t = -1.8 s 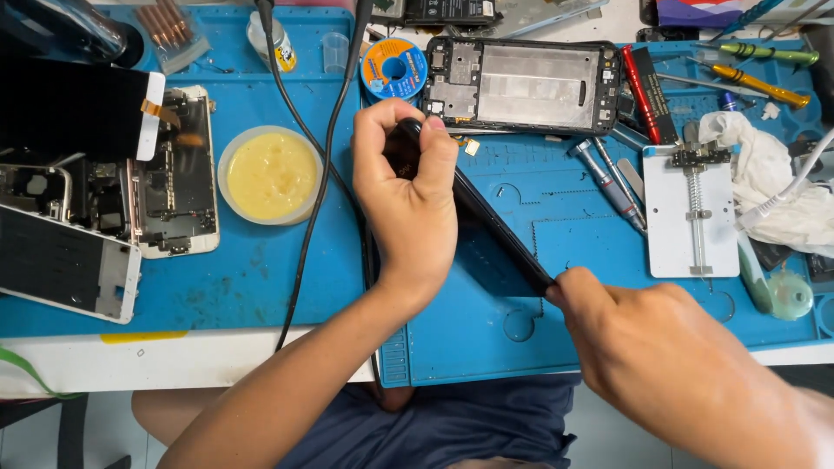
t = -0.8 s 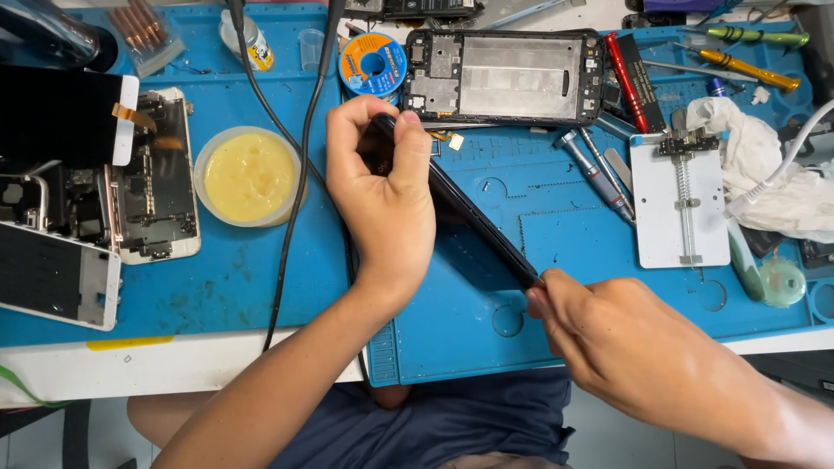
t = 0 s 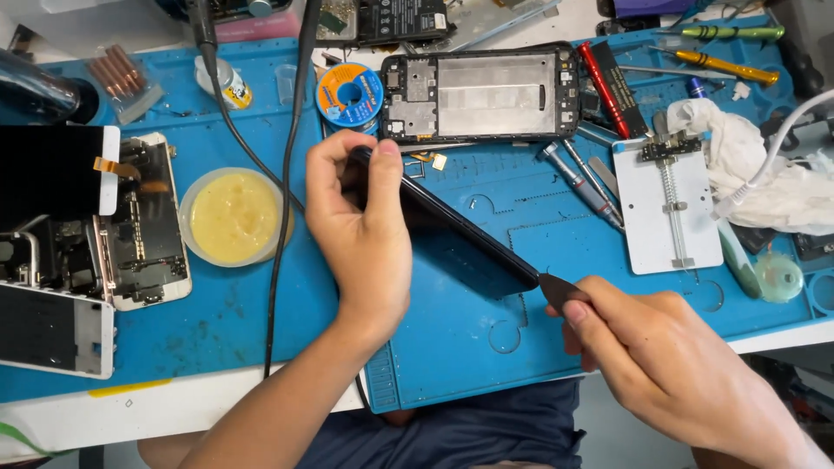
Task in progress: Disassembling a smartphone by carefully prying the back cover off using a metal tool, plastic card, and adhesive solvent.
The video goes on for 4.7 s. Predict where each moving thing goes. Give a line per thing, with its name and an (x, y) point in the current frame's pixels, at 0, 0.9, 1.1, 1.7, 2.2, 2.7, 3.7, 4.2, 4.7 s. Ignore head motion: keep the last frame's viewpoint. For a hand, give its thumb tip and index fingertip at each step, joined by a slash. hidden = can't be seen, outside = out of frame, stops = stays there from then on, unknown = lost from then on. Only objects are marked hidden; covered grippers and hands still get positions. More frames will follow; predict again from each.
black Vivo smartphone: (443, 227) (441, 233) (441, 234) (443, 235) (477, 241) (465, 226) (455, 279) (462, 292) (444, 284)
metal pry tool with black handle: (584, 306) (540, 319) (543, 324) (569, 319) (594, 314) (578, 342) (604, 341) (607, 359) (597, 337)
left hand: (385, 146)/(374, 150) (388, 152)/(373, 156) (387, 153)/(372, 157) (393, 155)/(374, 151) (442, 223)/(423, 187) (419, 168)/(412, 146) (385, 274)/(367, 223) (407, 246)/(387, 241) (381, 251)/(362, 249)
right hand: (573, 309)/(579, 350) (503, 320)/(539, 345) (507, 344)/(542, 346) (516, 324)/(536, 334) (575, 306)/(578, 336) (544, 314)/(542, 349) (573, 304)/(561, 349) (570, 323)/(577, 372) (576, 304)/(569, 361)

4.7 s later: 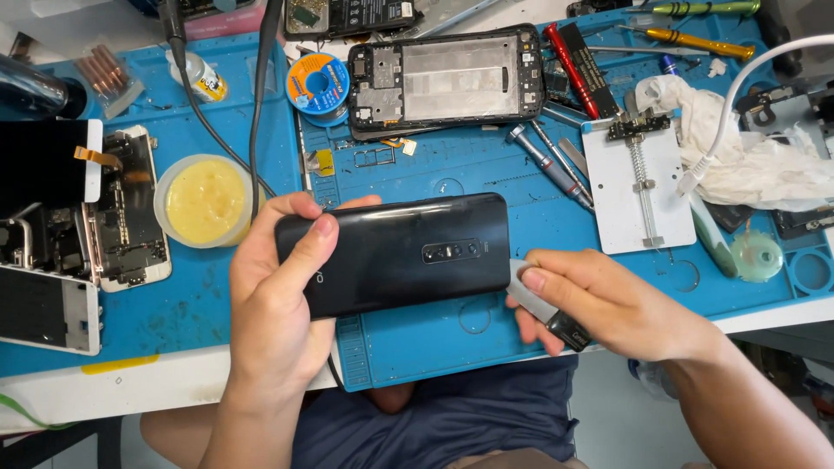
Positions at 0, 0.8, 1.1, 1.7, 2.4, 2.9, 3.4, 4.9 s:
black Vivo smartphone: (394, 255) (406, 260) (404, 262) (397, 264) (375, 273) (380, 278) (467, 277) (429, 263)
metal pry tool with black handle: (549, 307) (549, 306) (548, 301) (534, 337) (526, 329) (528, 302) (601, 247) (558, 195)
left hand: (329, 223)/(313, 222) (329, 239)/(314, 241) (330, 238)/(314, 240) (342, 205)/(325, 202) (289, 242)/(278, 236) (283, 293)/(272, 291) (463, 349)/(428, 248) (370, 188)/(491, 237)
right hand: (526, 275)/(524, 333) (526, 272)/(529, 312) (524, 271)/(523, 312) (499, 316)/(533, 357) (493, 297)/(497, 343) (508, 270)/(503, 304) (591, 228)/(574, 255) (525, 179)/(511, 189)

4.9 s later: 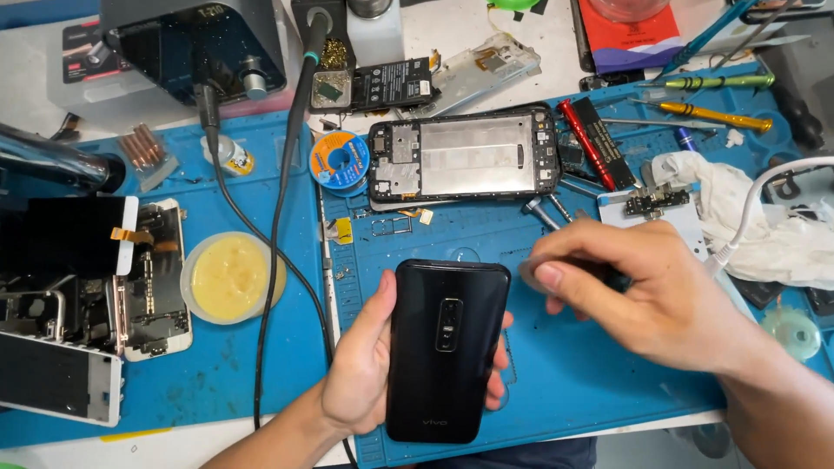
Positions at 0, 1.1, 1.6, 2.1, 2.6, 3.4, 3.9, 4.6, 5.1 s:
black Vivo smartphone: (447, 349) (449, 361) (441, 370) (432, 356) (459, 345) (496, 319) (497, 323) (474, 417) (477, 424)
metal pry tool with black handle: (577, 275) (579, 294) (577, 315) (575, 269) (552, 286) stops
left hand: (388, 272)/(509, 321) (404, 280)/(516, 337) (406, 276)/(512, 362) (390, 283)/(497, 317) (438, 306)/(409, 222) (533, 368)/(457, 212) (535, 372)/(474, 223) (480, 439)/(501, 302) (490, 422)/(502, 307)
right hand: (544, 274)/(530, 280) (547, 296)/(539, 305) (544, 310)/(544, 336) (542, 260)/(538, 279) (484, 363)/(458, 285) (534, 386)/(511, 257) (536, 385)/(512, 252) (518, 369)/(520, 315) (509, 405)/(512, 322)

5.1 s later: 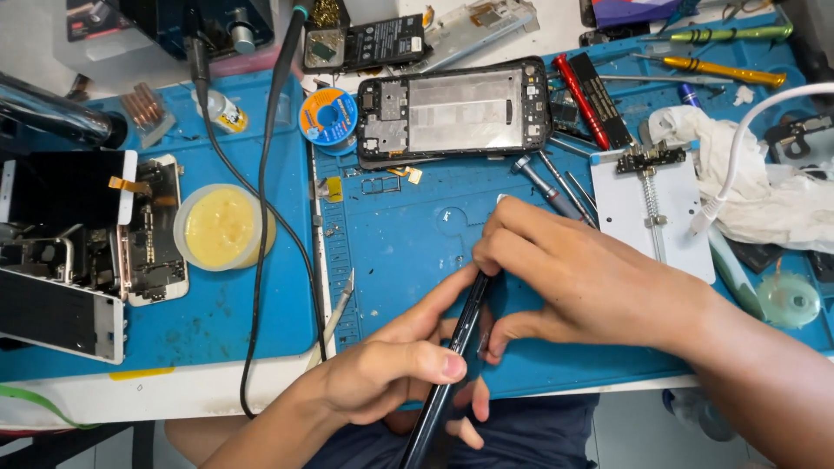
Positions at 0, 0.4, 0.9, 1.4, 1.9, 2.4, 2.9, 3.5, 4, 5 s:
black Vivo smartphone: (451, 370) (466, 373) (390, 310) (352, 281) (330, 295) (273, 315) (265, 333) (287, 323) (303, 333) (339, 315)
metal pry tool with black handle: (534, 248) (534, 248) (534, 248) (543, 252) (486, 341) (473, 343) (470, 332) (487, 322) (482, 307) (483, 375)
left hand: (459, 365)/(486, 264) (466, 382)/(513, 285) (356, 256)/(452, 241) (277, 239)/(359, 223) (285, 279)/(233, 232) (251, 316)/(124, 338) (261, 336)/(107, 384) (281, 325)/(196, 282) (273, 346)/(280, 245) (267, 282)/(357, 224)
right hand: (483, 353)/(490, 273) (498, 372)/(510, 295) (512, 256)/(527, 210) (542, 275)/(538, 238) (494, 375)/(485, 344) (478, 366)/(447, 334) (468, 354)/(437, 326) (447, 333)/(443, 309) (459, 322)/(440, 303) (463, 393)/(447, 365)

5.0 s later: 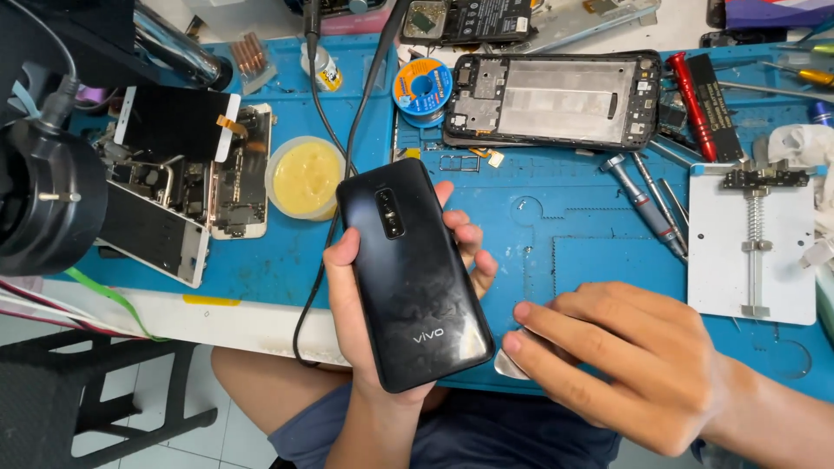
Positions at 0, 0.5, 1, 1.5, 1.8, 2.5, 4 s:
black Vivo smartphone: (413, 275) (412, 273) (407, 271) (415, 276) (444, 290) (439, 298) (470, 307)
metal pry tool with black handle: (554, 357) (549, 346) (549, 329) (559, 327) (562, 295) (554, 332) (583, 329)
left hand: (353, 230)/(443, 190) (351, 225)/(441, 185) (348, 227)/(435, 186) (373, 240)/(444, 191) (404, 246)/(476, 202) (437, 276)/(441, 190) (400, 236)/(487, 209)
right hand: (532, 369)/(518, 340) (527, 356)/(515, 332) (512, 350)/(510, 322) (526, 345)/(514, 314) (543, 321)/(516, 292) (508, 357)/(507, 305) (538, 342)/(547, 343)

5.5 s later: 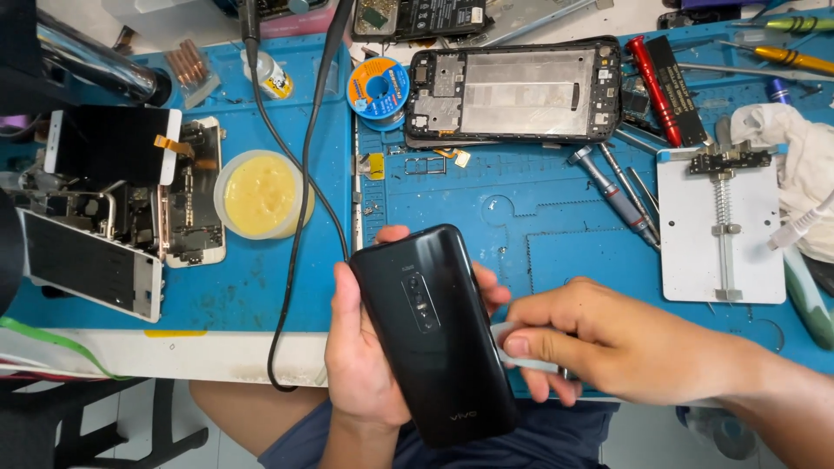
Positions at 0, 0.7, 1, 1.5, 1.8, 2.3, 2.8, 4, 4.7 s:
black Vivo smartphone: (434, 335) (444, 342) (447, 354) (447, 358) (450, 359) (456, 361) (466, 365) (438, 279) (489, 274)
metal pry tool with black handle: (542, 354) (543, 346) (541, 349) (542, 350) (550, 357) (560, 359) (563, 335) (604, 240) (604, 240)
left hand: (339, 270)/(405, 238) (345, 282)/(410, 257) (358, 281)/(425, 264) (365, 277)/(434, 259) (352, 293)/(420, 264) (348, 301)/(417, 267) (385, 283)/(463, 258) (344, 204)/(393, 139) (491, 211)/(469, 142)
right hand: (505, 345)/(533, 384) (502, 327)/(507, 363) (502, 328)/(523, 371) (503, 327)/(522, 370) (504, 334)/(528, 367) (507, 335)/(529, 381) (517, 309)/(530, 348) (519, 304)/(506, 239) (525, 356)/(504, 233)

